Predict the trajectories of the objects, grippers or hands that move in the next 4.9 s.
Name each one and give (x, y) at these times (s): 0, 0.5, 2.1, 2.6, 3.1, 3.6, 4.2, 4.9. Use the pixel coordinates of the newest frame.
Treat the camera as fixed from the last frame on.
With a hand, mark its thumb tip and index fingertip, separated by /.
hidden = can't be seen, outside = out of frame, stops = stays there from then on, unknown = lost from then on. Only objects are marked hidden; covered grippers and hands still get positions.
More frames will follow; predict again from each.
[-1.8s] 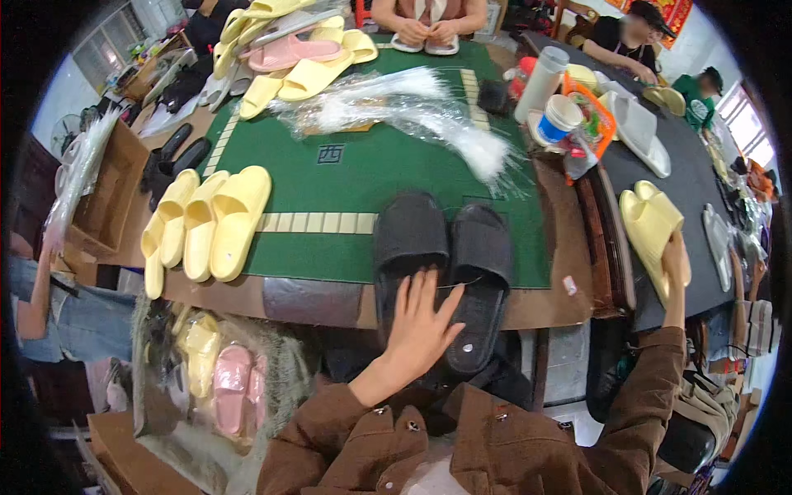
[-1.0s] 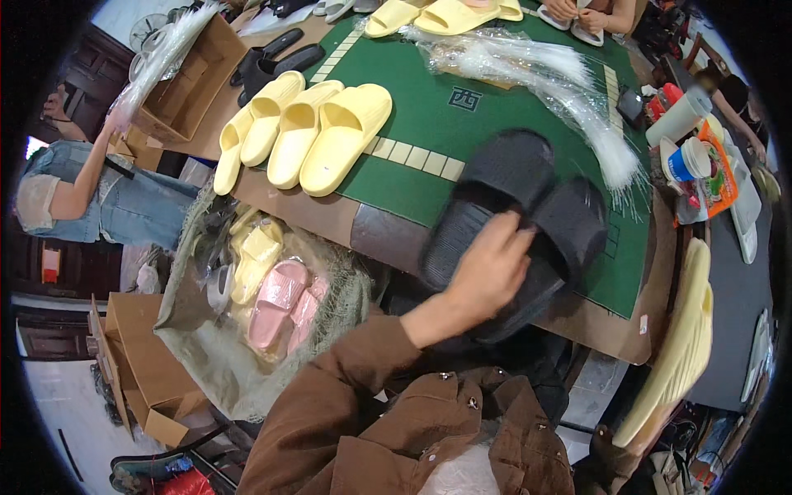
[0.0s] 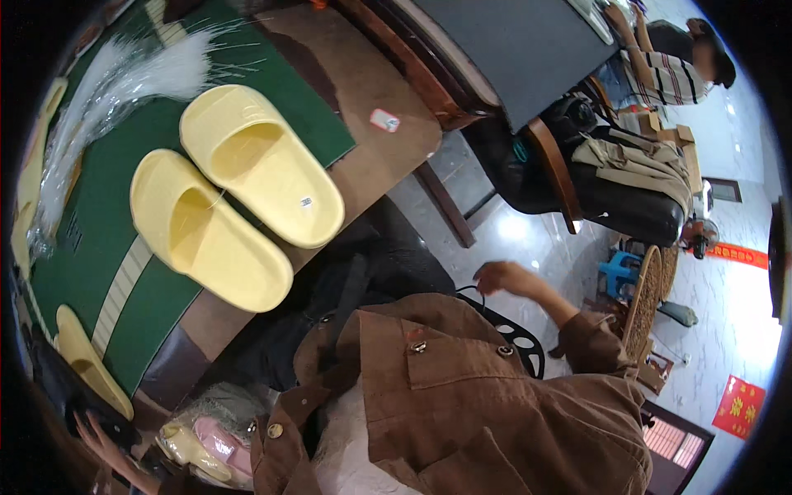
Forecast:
pair of yellow slippers: (235, 198) (235, 198) (235, 198) (235, 198) (235, 198) (229, 200) (228, 218) (204, 270)
left hand: (86, 416)/(73, 410) (95, 433)/(78, 425) (256, 426)/(253, 419) (271, 407)/(271, 401) (251, 394)/(253, 385) (255, 252)/(201, 227) (239, 208)/(197, 201) (264, 284)/(253, 257)
right hand: (480, 276)/(475, 282) (481, 317)/(489, 297) (489, 304)/(498, 316) (468, 282)/(464, 278) (473, 267)/(474, 267) (437, 134)/(404, 126) (284, 154)/(267, 131) (248, 152)/(229, 141)

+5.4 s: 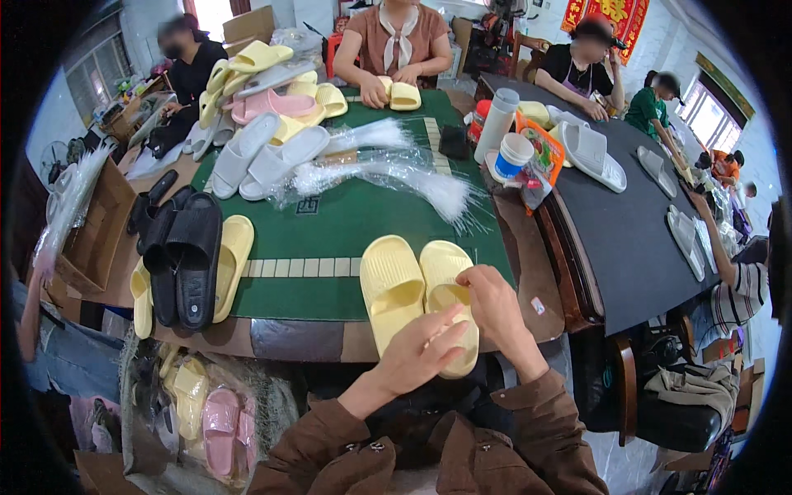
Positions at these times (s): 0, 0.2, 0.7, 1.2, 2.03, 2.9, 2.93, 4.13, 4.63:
left hand: (455, 349)/(468, 330) (458, 350)/(482, 333) (433, 322)/(469, 304) (454, 346)/(467, 333) (400, 343)/(395, 316) (440, 299)/(419, 285) (439, 298)/(420, 282) (433, 327)/(407, 300) (432, 320)/(410, 306)
right hand: (474, 287)/(466, 281) (471, 286)/(464, 278) (478, 274)/(466, 273) (477, 279)/(469, 274) (456, 371)/(446, 356) (448, 303)/(445, 296) (448, 299)/(444, 294) (438, 324)/(434, 312) (417, 251)/(419, 243)

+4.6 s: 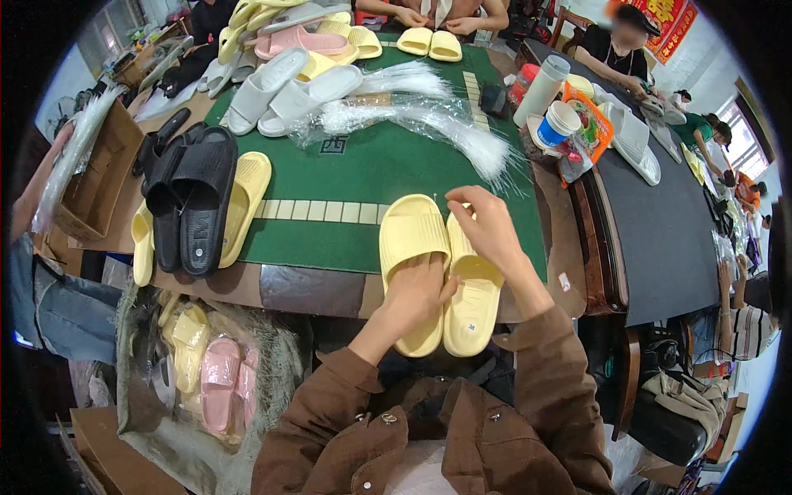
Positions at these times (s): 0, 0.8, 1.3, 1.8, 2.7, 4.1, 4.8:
pair of yellow slippers: (443, 275) (444, 274) (444, 275) (441, 275) (444, 277) (387, 260) (294, 236)
left hand: (457, 281)/(434, 264) (459, 275)/(437, 259) (447, 309)/(447, 284) (468, 237)/(443, 194) (467, 241)/(455, 221) (383, 240)/(403, 205) (309, 235)/(285, 190)
right hand: (452, 205)/(454, 197) (465, 175)/(460, 180) (486, 171)/(478, 172) (497, 170)/(483, 171) (535, 244)/(529, 244) (641, 280)/(637, 272) (685, 305)/(686, 280)

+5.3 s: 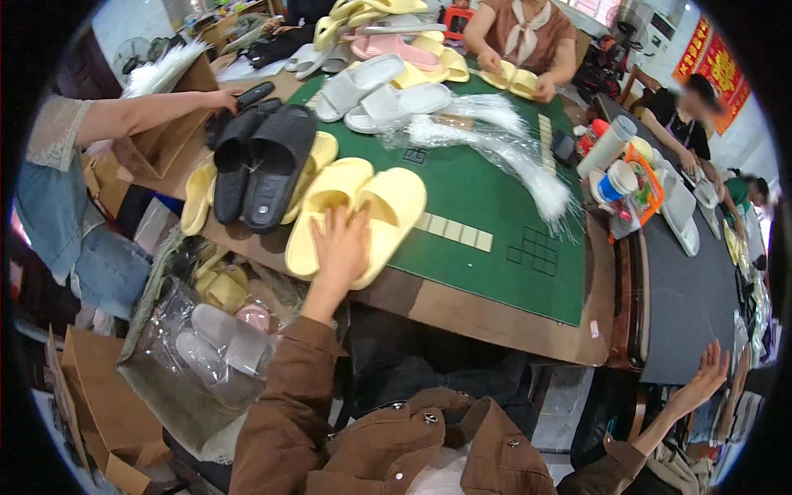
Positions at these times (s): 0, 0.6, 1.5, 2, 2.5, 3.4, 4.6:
pair of yellow slippers: (356, 220) (314, 197) (315, 196) (338, 195) stops
pair of light grey slippers: (677, 204) (677, 204) (706, 231) (634, 297) (559, 287) (485, 284) (500, 289)
left hand: (365, 229)/(365, 204) (317, 204)/(318, 183) (314, 207)/(309, 193) (344, 234)/(344, 208) (461, 289)/(462, 249) (431, 256)/(452, 219) (494, 290)/(503, 244)
right hand: (718, 365)/(724, 345) (721, 283)/(715, 276) (714, 252)/(707, 265) (612, 312)/(600, 302) (599, 333)/(595, 322) (531, 298)/(548, 273) (470, 342)/(471, 320)

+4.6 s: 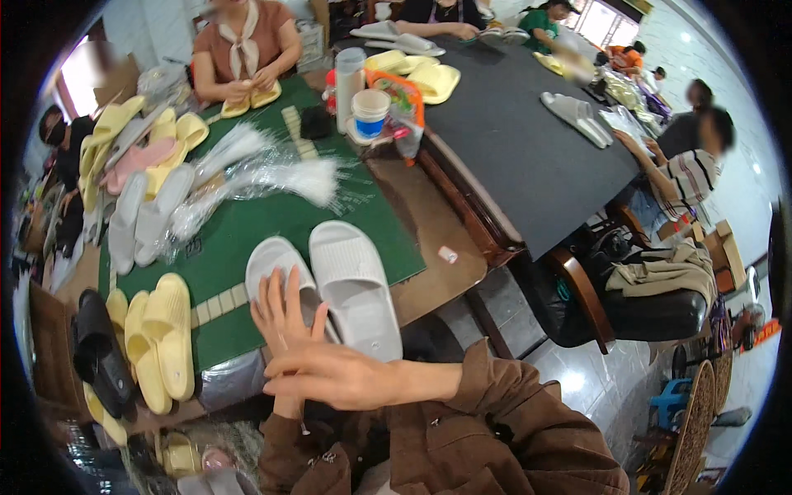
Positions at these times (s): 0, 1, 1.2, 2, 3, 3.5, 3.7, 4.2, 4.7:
left hand: (322, 307)/(292, 269) (290, 340)/(299, 330) (312, 342)/(310, 327) (303, 394)/(303, 389) (341, 297)/(310, 286) (348, 304)/(323, 298) stops
right hand: (298, 394)/(274, 383) (385, 337)/(377, 309) (370, 314)/(363, 310) (404, 276)/(393, 274) (347, 292)/(344, 283) (345, 304)/(341, 293) (351, 309)/(337, 293) (309, 247)/(307, 238) (281, 254)/(289, 248)

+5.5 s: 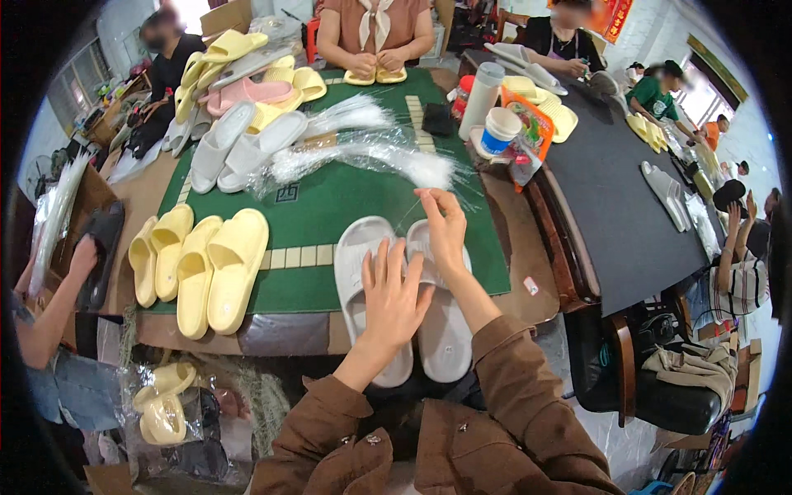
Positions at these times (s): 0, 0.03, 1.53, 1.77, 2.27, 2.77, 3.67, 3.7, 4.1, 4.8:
left hand: (426, 290)/(418, 258) (429, 292)/(420, 257) (409, 283)/(407, 237) (398, 240)/(399, 219) (396, 228)/(395, 227) (393, 229)/(392, 231) (393, 231)/(394, 233) (391, 230)/(392, 232) (399, 235)/(401, 230) (438, 313)/(428, 290)
right hand: (427, 192)/(420, 193) (431, 192)/(423, 193) (416, 211)/(416, 209) (408, 223)/(410, 224) (405, 226)/(409, 223) (404, 233)/(407, 229) (406, 233)/(408, 228) (405, 232)/(407, 227) (415, 229)/(415, 225) (460, 227)/(454, 225)

